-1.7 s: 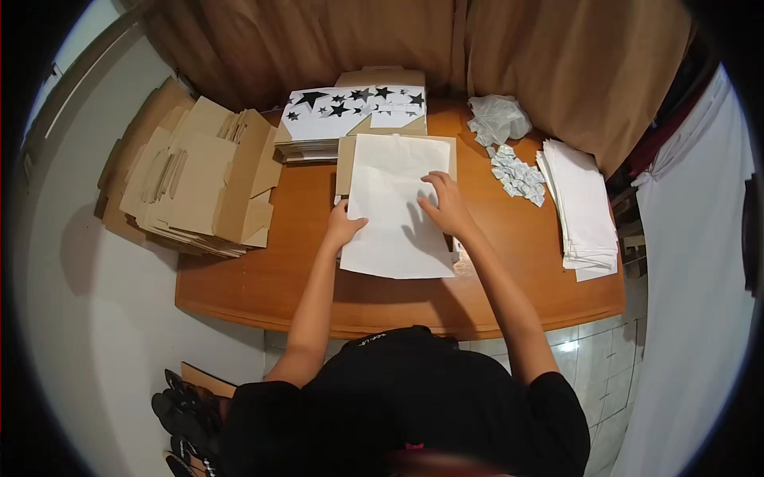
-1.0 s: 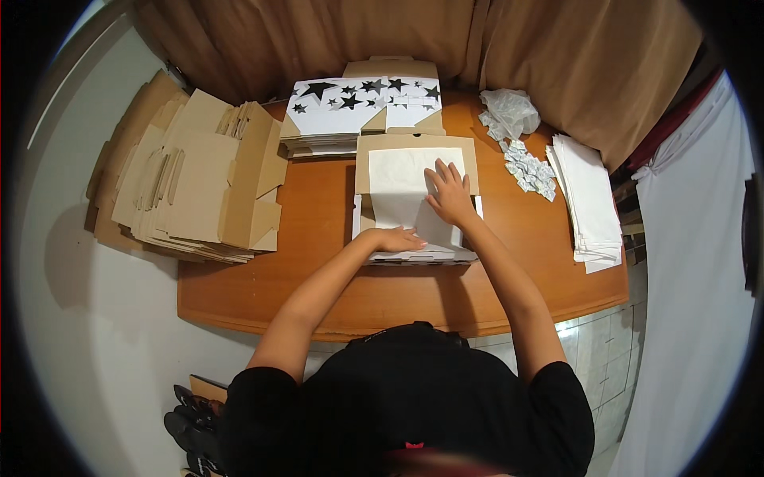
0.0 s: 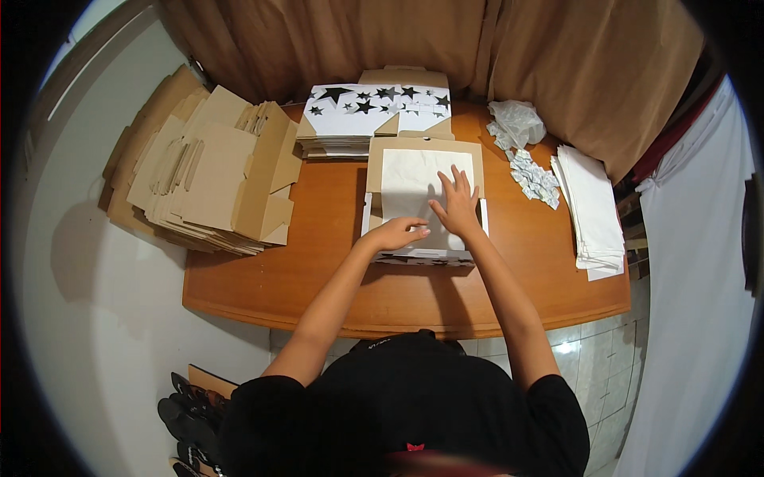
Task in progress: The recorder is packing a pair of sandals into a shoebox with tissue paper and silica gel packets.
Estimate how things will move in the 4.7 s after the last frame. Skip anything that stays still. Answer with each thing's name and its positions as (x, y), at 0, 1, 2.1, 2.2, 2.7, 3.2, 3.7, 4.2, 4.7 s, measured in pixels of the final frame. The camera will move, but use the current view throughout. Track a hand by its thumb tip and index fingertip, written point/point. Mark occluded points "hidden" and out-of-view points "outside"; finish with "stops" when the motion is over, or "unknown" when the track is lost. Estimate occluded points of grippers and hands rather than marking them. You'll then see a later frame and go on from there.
pair of black rhinestone sandals: hidden outside (210, 468) (213, 471) (208, 471) (203, 476) (197, 468) (203, 471) (240, 437)
black espadrille sandal with tan sole: hidden outside outside outside outside outside (205, 472) (202, 464) (202, 464)
left hand: (429, 232)/(426, 226) (343, 413)/(332, 403) (246, 466)/(241, 468) (247, 466)/(239, 470) (236, 470)/(228, 471) outside outside/(218, 473) outside/(219, 468) (272, 448)/(251, 428)
right hand: (433, 203)/(441, 174) (360, 396)/(348, 392) (224, 469)/(206, 447) (227, 473)/(204, 445) (214, 473)/(201, 445) (195, 473)/(179, 442) (195, 460)/(181, 439) (184, 456)/(167, 434) (204, 398)/(184, 375)

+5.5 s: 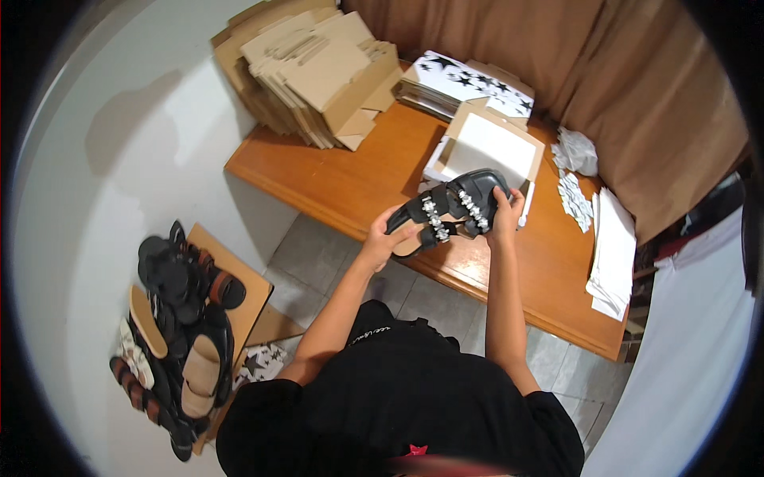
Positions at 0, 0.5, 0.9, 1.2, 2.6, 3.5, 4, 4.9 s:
star-patterned shoebox: (480, 169) (480, 169) (480, 188) (477, 189) (474, 187) (466, 192) (472, 190) (474, 192)
pair of black rhinestone sandals: (448, 212) (493, 179) (479, 188) (475, 194) (473, 188) (474, 194) stops
small white silica gel packet: hidden hidden hidden hidden hidden (567, 221) (544, 206) (471, 196)
left hand: (414, 228)/(411, 208) (444, 145)/(446, 144) (438, 171)/(439, 150) (437, 174)/(437, 153) (508, 221)/(509, 202) (524, 231)/(526, 216) (469, 171)/(465, 156) (463, 148)/(460, 126)
right hand: (497, 187)/(509, 187) (537, 187)/(536, 185) (512, 188)/(515, 189) (505, 193)/(507, 195) (551, 217)/(553, 212) (564, 222)/(567, 219) (545, 206)/(549, 201) (516, 180)/(527, 176)

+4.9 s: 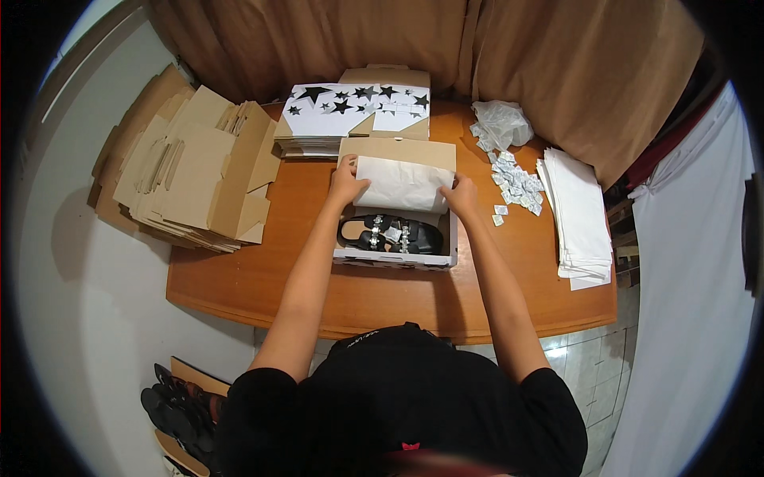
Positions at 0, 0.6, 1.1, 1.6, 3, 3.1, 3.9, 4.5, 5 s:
white tissue paper sheet: (402, 186) (395, 223) (395, 229) (396, 232) (390, 234) (390, 234) (399, 233) hidden hidden
left hand: (367, 181)/(355, 157) (340, 222)/(348, 216) (350, 224)/(350, 219) (344, 239)/(347, 220) (363, 236)/(359, 234) (354, 230)/(350, 228) (365, 263)/(364, 246) (387, 281)/(380, 259) (387, 288)/(381, 267)
right hand: (441, 189)/(452, 178) (446, 232)/(440, 229) (442, 233)/(441, 229) (444, 244)/(446, 225) (402, 241)/(405, 240) (403, 245)/(405, 243) (460, 171)/(469, 166) (432, 257)/(443, 247) (421, 258)/(430, 244)

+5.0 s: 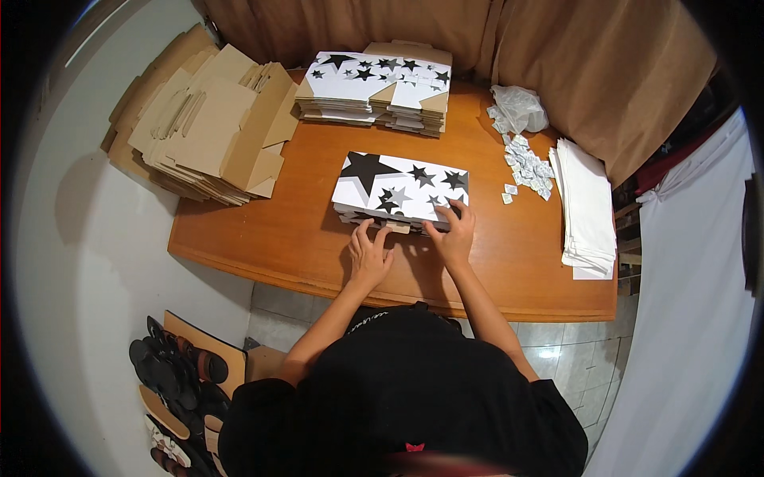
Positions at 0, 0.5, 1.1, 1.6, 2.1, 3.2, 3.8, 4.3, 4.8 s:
star-patterned shoebox: (401, 192) (400, 192) (401, 192) (401, 193) (402, 192) (401, 193) (384, 217) (376, 227) (358, 272)
left hand: (391, 251)/(388, 229) (388, 256)/(389, 230) (384, 248)/(388, 228) (385, 239)/(391, 225) (386, 234)/(396, 223) (399, 224)/(401, 201) (347, 197)/(332, 177) (357, 245)/(354, 234) (342, 310)/(346, 295)
right hand: (428, 224)/(438, 211) (428, 223)/(437, 214) (433, 230)/(436, 218) (403, 235)/(404, 232) (405, 229)/(403, 224) (436, 187)/(451, 167) (412, 240)/(437, 247) (397, 253)/(407, 229) (385, 309)/(390, 274)

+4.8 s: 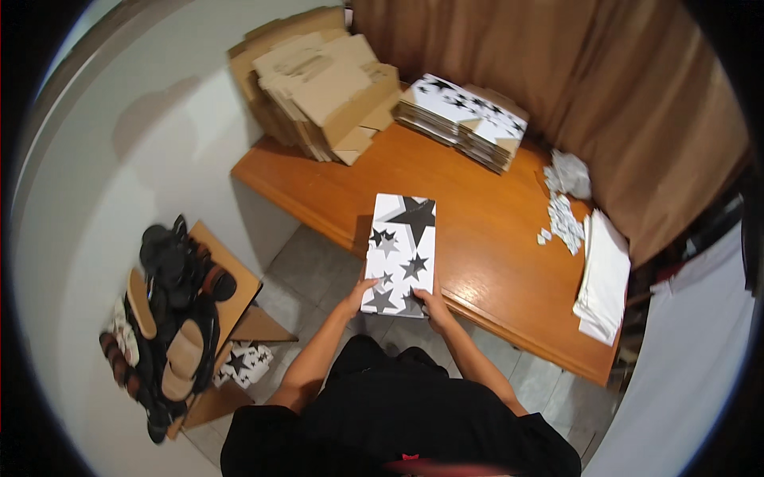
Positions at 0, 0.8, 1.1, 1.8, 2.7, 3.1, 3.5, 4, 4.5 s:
star-patterned shoebox: (400, 255) (147, 402) (170, 389) (108, 387) (76, 388) (75, 389) (72, 389) (70, 389) (76, 400)
left hand: (375, 280)/(380, 272) (177, 434)/(175, 414) (182, 419)/(182, 405) (111, 392)/(102, 389) (76, 397)/(76, 399) (81, 405)/(77, 407) (80, 406)/(77, 412) (78, 407)/(75, 414) (75, 404)/(73, 407)
right hand: (414, 292)/(428, 266) (206, 443)/(171, 390) (202, 404)/(164, 385) (108, 381)/(84, 360) (74, 389)/(57, 365) (72, 386)/(55, 357) (71, 388)/(54, 356) (69, 388)/(51, 357) (74, 395)/(56, 368)

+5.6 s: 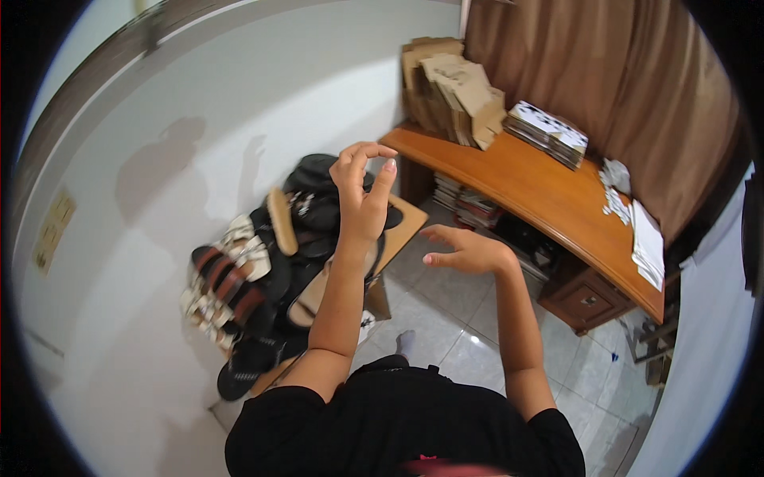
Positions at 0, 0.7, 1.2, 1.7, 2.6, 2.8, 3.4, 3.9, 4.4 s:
star-patterned folding shoebox blank: (549, 125) (549, 125) (549, 125) (543, 130) (548, 124) (553, 118) (579, 130) (555, 157) (543, 164)
left hand: (393, 166)/(392, 155) (542, 166)/(531, 155) (561, 161)/(552, 160) (550, 160)/(539, 155) (555, 139)/(552, 138) (566, 120)/(562, 118) (572, 97)/(567, 97) (517, 136)/(515, 145) (498, 159)/(493, 163)
right hand: (424, 261)/(425, 231) (536, 188)/(537, 192) (562, 166)/(564, 168) (558, 160)/(563, 160) (562, 145)/(568, 145) (563, 149)/(572, 152) (580, 170)/(585, 170) (583, 183)/(586, 181) (568, 168)/(572, 167)

